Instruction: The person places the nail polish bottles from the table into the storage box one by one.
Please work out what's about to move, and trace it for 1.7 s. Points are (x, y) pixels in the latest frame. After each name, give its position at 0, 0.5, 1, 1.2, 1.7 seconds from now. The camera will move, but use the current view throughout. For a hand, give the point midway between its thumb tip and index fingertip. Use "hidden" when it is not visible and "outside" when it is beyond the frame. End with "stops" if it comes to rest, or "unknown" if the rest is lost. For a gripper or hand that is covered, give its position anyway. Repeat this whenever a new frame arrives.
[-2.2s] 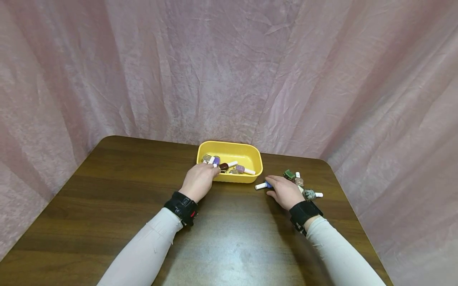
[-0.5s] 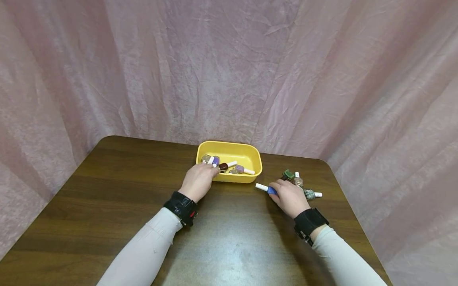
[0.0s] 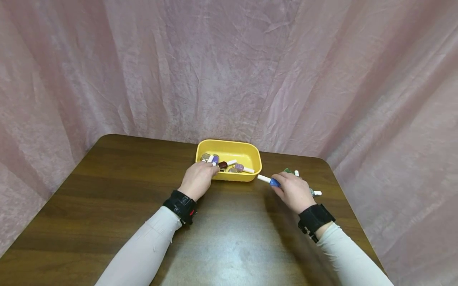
blue nail polish bottle with white cap: (270, 181) (263, 172) (254, 166) (251, 164) (244, 164)
right hand: (269, 183) (261, 173) (253, 167) (250, 166) (245, 166)

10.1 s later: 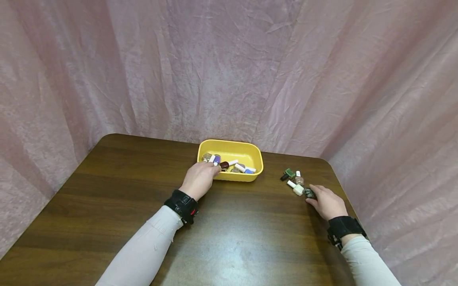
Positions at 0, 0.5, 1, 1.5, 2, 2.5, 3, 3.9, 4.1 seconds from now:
dark green glitter nail polish bottle: (310, 194) (308, 194) (309, 194) (305, 190) (295, 182) (284, 176) (272, 170) (254, 163) (251, 162)
right hand: (305, 192) (304, 193) (305, 194) (301, 189) (291, 183) (279, 176) (267, 171) (250, 165) (247, 164)

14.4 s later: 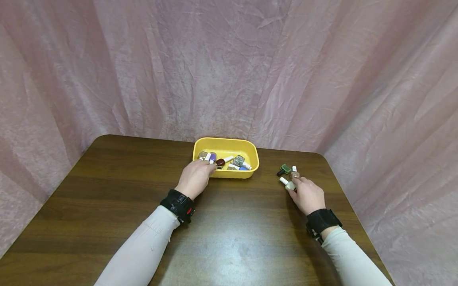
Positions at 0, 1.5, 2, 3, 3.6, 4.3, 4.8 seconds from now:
pale mint nail polish bottle with white cap: (288, 184) (263, 170) (257, 167) (251, 161) (248, 158) stops
right hand: (288, 186) (263, 172) (256, 168) (250, 163) (248, 160) stops

